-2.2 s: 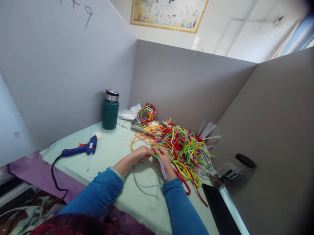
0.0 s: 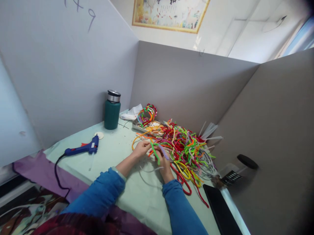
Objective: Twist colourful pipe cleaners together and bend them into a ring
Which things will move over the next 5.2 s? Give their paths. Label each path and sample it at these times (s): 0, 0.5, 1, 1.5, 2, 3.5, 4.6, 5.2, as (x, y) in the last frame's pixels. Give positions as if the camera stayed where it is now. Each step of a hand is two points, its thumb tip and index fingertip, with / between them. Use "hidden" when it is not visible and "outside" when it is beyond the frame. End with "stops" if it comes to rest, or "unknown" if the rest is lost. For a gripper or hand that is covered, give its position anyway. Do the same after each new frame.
headband with colourful twisted pipe cleaners: (153, 147) (155, 151) (157, 153) (157, 149) (153, 146) (153, 147) (156, 151) (157, 151)
left hand: (154, 144)/(150, 150) (157, 149)/(153, 153) (158, 154)/(154, 156) (158, 150)/(156, 149) (154, 143)/(151, 144) (155, 144)/(150, 147) (158, 152)/(156, 150) (158, 153)/(155, 150)

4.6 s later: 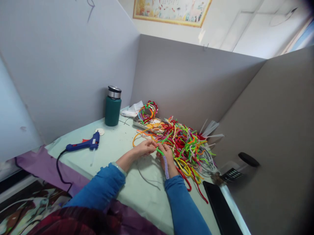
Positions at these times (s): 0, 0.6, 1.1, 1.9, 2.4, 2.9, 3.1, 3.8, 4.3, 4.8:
left hand: (158, 149)/(157, 147) (159, 149)/(156, 147) (159, 150)/(156, 148) (155, 141)/(153, 142) (155, 140)/(153, 143) (153, 142)/(155, 144) (154, 141)/(152, 146) (157, 142)/(151, 149) (157, 147)/(151, 152) (158, 151)/(156, 151)
right hand: (159, 144)/(160, 148) (161, 144)/(162, 147) (159, 144)/(161, 148) (158, 145)/(156, 146) (158, 145)/(155, 148) (155, 146)/(153, 148) (157, 146)/(156, 148) (158, 145)/(157, 143) (159, 144)/(156, 146) (160, 144)/(159, 146)

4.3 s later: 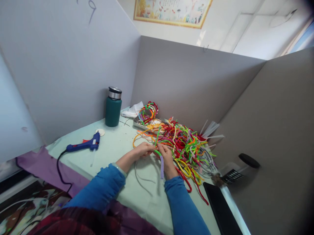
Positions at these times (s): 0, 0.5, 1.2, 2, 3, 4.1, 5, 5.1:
left hand: (157, 148)/(151, 153) (158, 152)/(156, 151) (158, 153)/(156, 152) (155, 140)/(152, 143) (155, 143)/(155, 143) (157, 143)/(151, 148) (159, 151)/(154, 155) (159, 150)/(154, 155)

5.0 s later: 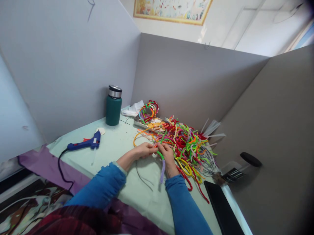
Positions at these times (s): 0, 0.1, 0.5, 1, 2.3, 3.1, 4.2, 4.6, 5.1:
headband with colourful twisted pipe cleaners: (157, 150) (157, 150) (158, 148) (156, 144) (154, 143) (156, 150) (155, 144) stops
left hand: (160, 150)/(155, 154) (160, 149)/(155, 154) (159, 148)/(156, 150) (157, 141)/(154, 141) (156, 140)/(151, 145) (157, 151)/(152, 150) (156, 142)/(155, 142) (157, 144)/(158, 143) (155, 142)/(151, 148)

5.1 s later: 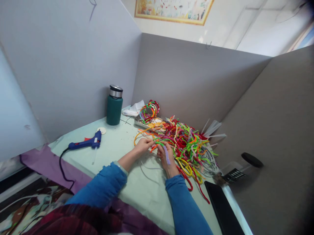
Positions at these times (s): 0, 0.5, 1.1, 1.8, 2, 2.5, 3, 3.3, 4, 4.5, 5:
left hand: (156, 141)/(151, 148) (157, 142)/(154, 147) (156, 145)/(153, 149) (155, 147)/(153, 144) (157, 145)/(155, 144) (156, 144)/(157, 144) (157, 147)/(157, 148) (156, 144)/(156, 147) (156, 143)/(151, 146) (156, 143)/(153, 143) (157, 144)/(157, 143)
right hand: (158, 145)/(159, 143) (159, 145)/(158, 144) (158, 147)/(157, 142) (155, 147)/(153, 145) (156, 146)/(155, 144) (158, 146)/(155, 145) (158, 145)/(158, 147) (158, 145)/(157, 146) (155, 148)/(155, 142) (155, 147)/(154, 141) (157, 145)/(154, 146)

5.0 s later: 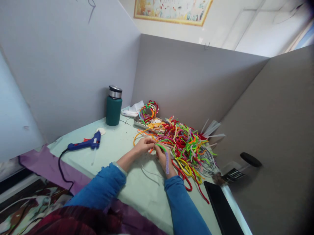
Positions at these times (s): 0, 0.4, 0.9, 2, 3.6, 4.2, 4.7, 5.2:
left hand: (157, 144)/(156, 144) (156, 143)/(155, 144) (157, 144)/(155, 146) (157, 143)/(150, 147) (157, 146)/(155, 149) (157, 149)/(155, 151) (156, 151)/(155, 149) (158, 144)/(153, 149)

